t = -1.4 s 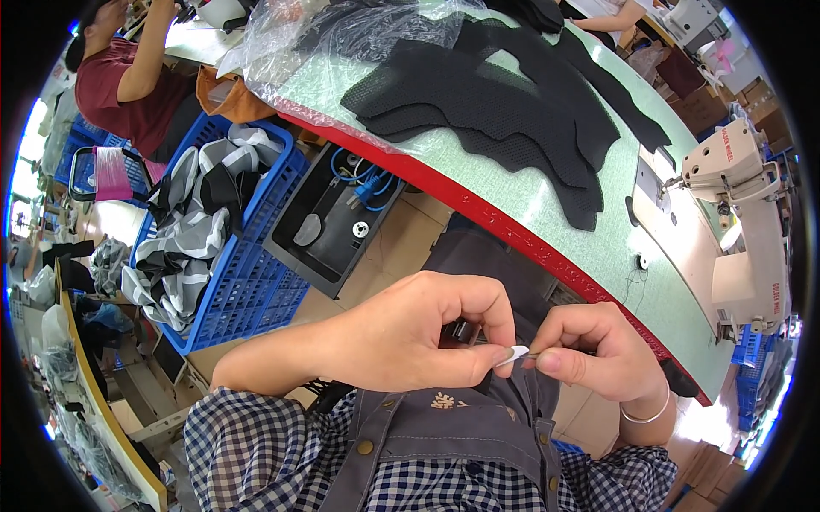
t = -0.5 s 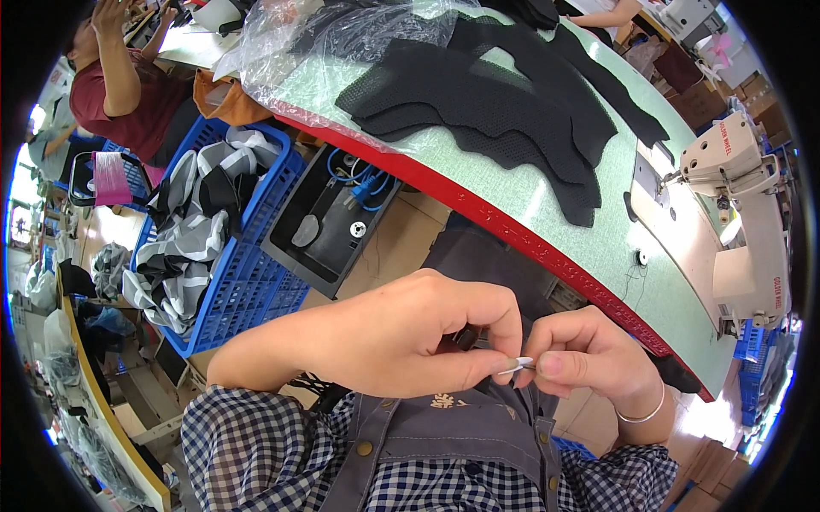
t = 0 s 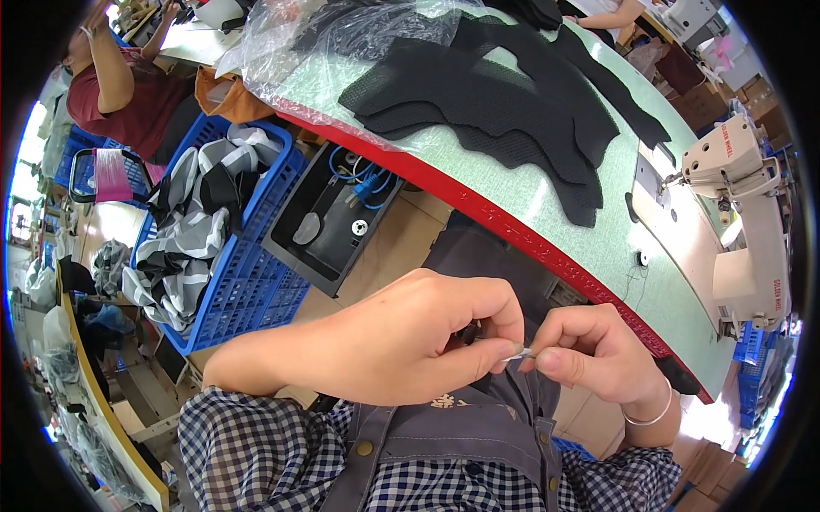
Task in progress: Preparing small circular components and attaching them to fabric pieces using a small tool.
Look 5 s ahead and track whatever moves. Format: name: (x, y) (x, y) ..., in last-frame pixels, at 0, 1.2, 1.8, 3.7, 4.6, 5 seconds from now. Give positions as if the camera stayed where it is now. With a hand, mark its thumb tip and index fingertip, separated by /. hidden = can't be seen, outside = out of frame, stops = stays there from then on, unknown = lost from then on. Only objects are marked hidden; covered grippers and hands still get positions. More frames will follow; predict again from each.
small white round washer: (523, 353) (519, 362) hidden (545, 335) (543, 353) (577, 374)
black thread snips: (529, 356) (522, 365) hidden (548, 379) (571, 374) (612, 368)
dark metal bobbin case: hidden hidden hidden hidden (492, 322) (547, 340)
left hand: (499, 355)/(500, 349) (497, 368)/(493, 356) (494, 365)/(498, 356) (534, 333)/(532, 326) (534, 345)/(543, 334) (580, 374)/(583, 359)
right hand: (542, 361)/(540, 372) (534, 367)/(537, 377) (528, 372)/(533, 379) (544, 338)/(562, 319) (531, 366)/(544, 349) (577, 401)/(582, 375)

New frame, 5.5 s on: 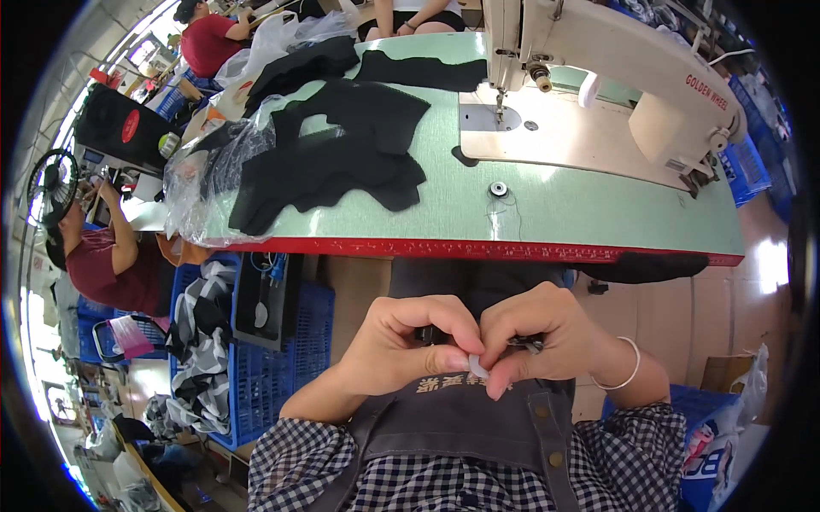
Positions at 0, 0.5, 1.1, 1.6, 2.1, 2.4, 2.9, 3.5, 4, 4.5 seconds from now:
small white round washer: (478, 366) (464, 386) (473, 304) (469, 305) (469, 296) (471, 293) (478, 303) stops
black thread snips: (527, 342) (515, 367) (515, 293) (510, 296) (507, 322) (515, 299) (526, 302) (524, 303) (520, 309) (516, 329)
dark metal bobbin case: (432, 337) (405, 364) (423, 297) (424, 291) (427, 289) (428, 290) (429, 305) (430, 305) (425, 308) (423, 315)
left hand: (464, 363)/(472, 347) (457, 390)/(461, 372) (466, 310)/(465, 289) (461, 300)/(464, 284) (464, 293)/(466, 279) (465, 292)/(469, 276) (474, 310)/(483, 287) (468, 308)/(480, 285) (467, 310)/(478, 290) (467, 314)/(473, 296)
right hand: (487, 395)/(485, 365) (476, 399)/(473, 390) (479, 315)/(474, 308) (472, 322)/(470, 309) (464, 311)/(471, 291) (472, 315)/(474, 294) (481, 326)/(479, 303) (478, 323)/(479, 303) (472, 324)/(476, 302) (476, 316)/(479, 299)

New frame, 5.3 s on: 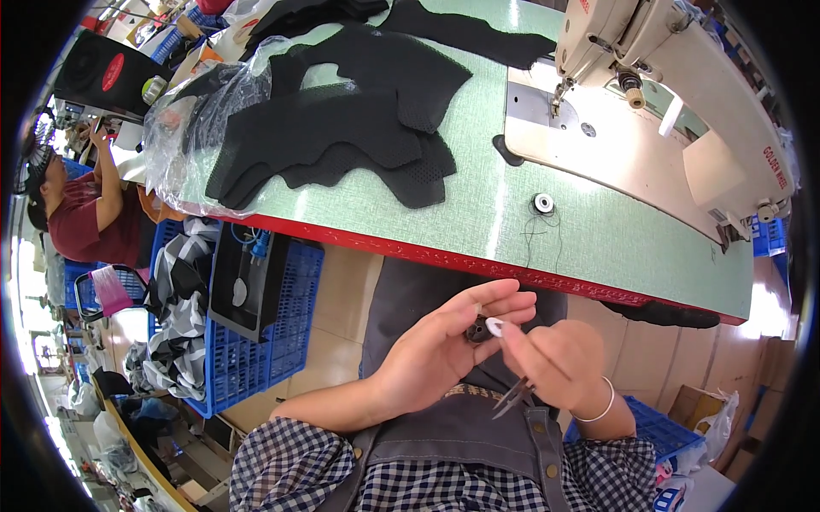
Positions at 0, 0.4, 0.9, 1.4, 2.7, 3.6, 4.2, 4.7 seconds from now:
small white round washer: (495, 326) (486, 331) (483, 333) (479, 337) hidden hidden hidden hidden
black thread snips: (516, 394) (495, 397) (515, 400) (519, 391) (597, 192) (606, 167) (619, 155) (610, 164)
dark metal bobbin case: (478, 332) (480, 336) (482, 336) (479, 337) (495, 190) hidden hidden hidden
metal bobbin with black thread: (543, 202) (543, 202) (543, 202) (543, 202) (558, 190) (549, 171) (581, 150) (576, 165)
tangle of black thread: hidden hidden hidden hidden hidden (531, 192) (562, 182) (546, 174)
left hand: (474, 307)/(515, 287) (483, 319)/(518, 287) (484, 335)/(525, 294) (473, 319)/(522, 295) (550, 186)/(545, 191) (521, 184)/(526, 191) (529, 137)/(540, 141) (555, 177)/(560, 191)
right hand: (516, 346)/(510, 331) (511, 356)/(494, 342) (508, 358)/(501, 342) (509, 371)/(510, 340) (560, 208)/(562, 177) (551, 191)/(553, 151) (594, 162)/(560, 134) (596, 176)/(568, 145)

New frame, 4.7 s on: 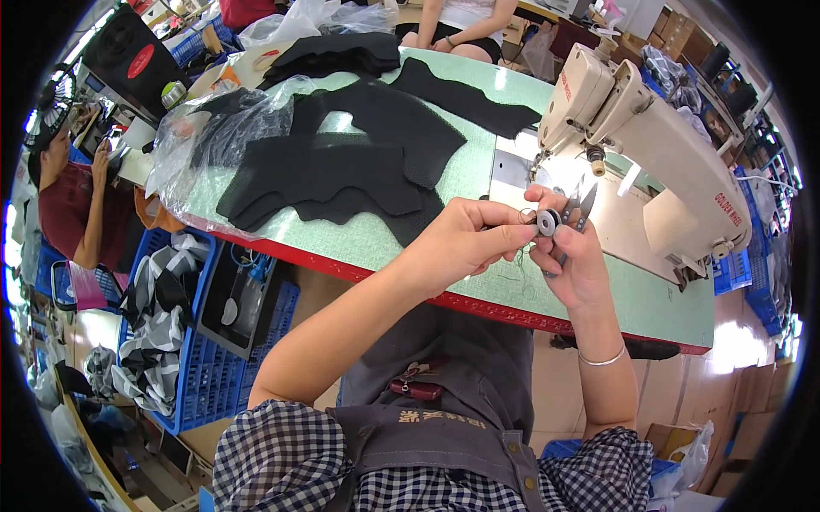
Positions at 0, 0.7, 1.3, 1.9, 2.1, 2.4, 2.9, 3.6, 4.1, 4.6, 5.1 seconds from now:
black thread snips: (573, 220) (576, 223) (572, 228) (573, 219) (591, 211) (594, 202) (596, 215) (583, 223) (575, 230) (596, 217) (602, 216)
dark metal bobbin case: hidden (459, 213) (481, 208) (491, 210) hidden hidden hidden (476, 205) (482, 208) hidden hidden
metal bobbin with black thread: (547, 221) (540, 224) (535, 216) (531, 222) (554, 210) (556, 210) (559, 220) (551, 215) (542, 223) (563, 215) (564, 213)
tangle of black thread: (524, 228) (512, 214) (587, 283) stops
left hand: (530, 230)/(534, 241) (490, 217)/(494, 221) (522, 210)/(524, 208) (518, 220)/(518, 221) (525, 225)/(529, 232) (518, 200)/(526, 200) (542, 226)/(547, 229) (509, 214)/(509, 215) (525, 210)/(523, 214) (538, 223)/(536, 240) (493, 205)/(487, 224)
right hand: (561, 229)/(542, 206) (538, 241)/(548, 216) (541, 235)/(550, 209) (536, 240)/(542, 215) (554, 225)/(555, 203) (561, 223)/(558, 201) (561, 239)/(556, 207) (552, 233)/(558, 211) (544, 237)/(549, 213) (564, 228)/(559, 204) (565, 224)/(567, 205)

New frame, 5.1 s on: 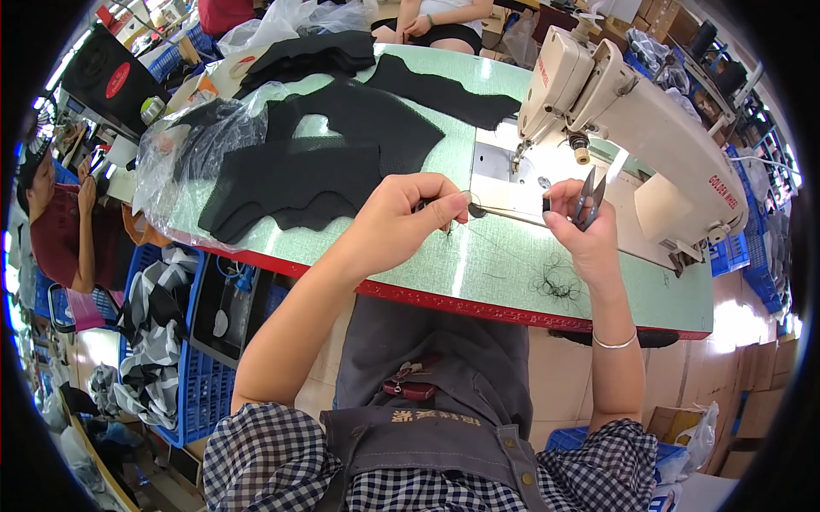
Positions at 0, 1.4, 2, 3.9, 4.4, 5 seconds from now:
black thread snips: (587, 205) (659, 238) (532, 274) (540, 265) (545, 266) (551, 292)
dark metal bobbin case: hidden hidden (474, 249) (484, 281) (490, 286) (473, 281)
metal bobbin with black thread: (546, 205) (622, 217) (485, 256) (479, 282) (485, 284) (473, 281)
left hand: (466, 202)/(462, 222) (400, 182)/(375, 140) (467, 228)/(500, 207) (478, 262)/(496, 267) (486, 277)/(503, 269) (465, 293)/(480, 264)
right hand: (547, 216)/(549, 196) (619, 225)/(627, 203) (484, 274)/(495, 243) (507, 265)/(508, 252) (510, 266)/(513, 252) (513, 291)/(518, 284)

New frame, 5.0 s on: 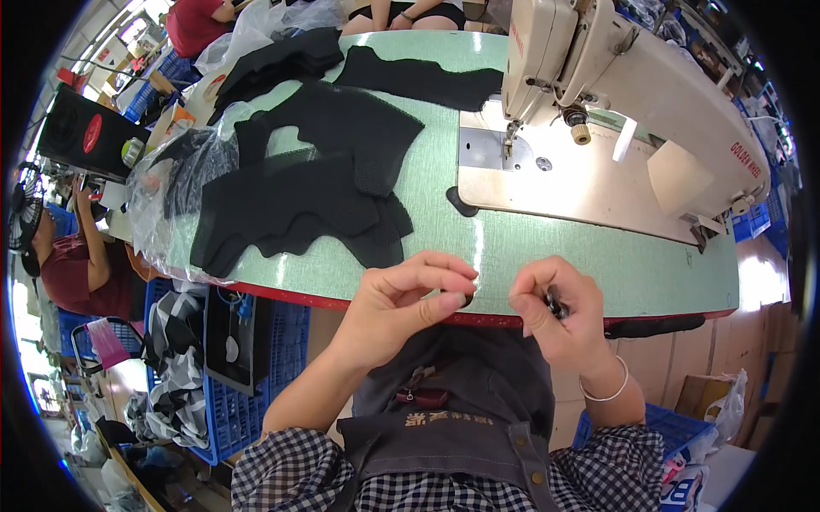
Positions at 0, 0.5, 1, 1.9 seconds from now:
black thread snips: (555, 303) (543, 361) (551, 391) (467, 331)
dark metal bobbin case: (464, 298) (440, 349) (394, 312) (401, 295)
metal bobbin with black thread: (464, 298) (440, 349) (394, 312) (401, 295)
left hand: (456, 312)/(471, 278) (449, 360)/(458, 346) (400, 316)/(406, 293) (408, 306)/(411, 279)
right hand: (512, 305)/(517, 298) (507, 358)/(503, 349) (508, 392)/(513, 385) (463, 344)/(484, 326)

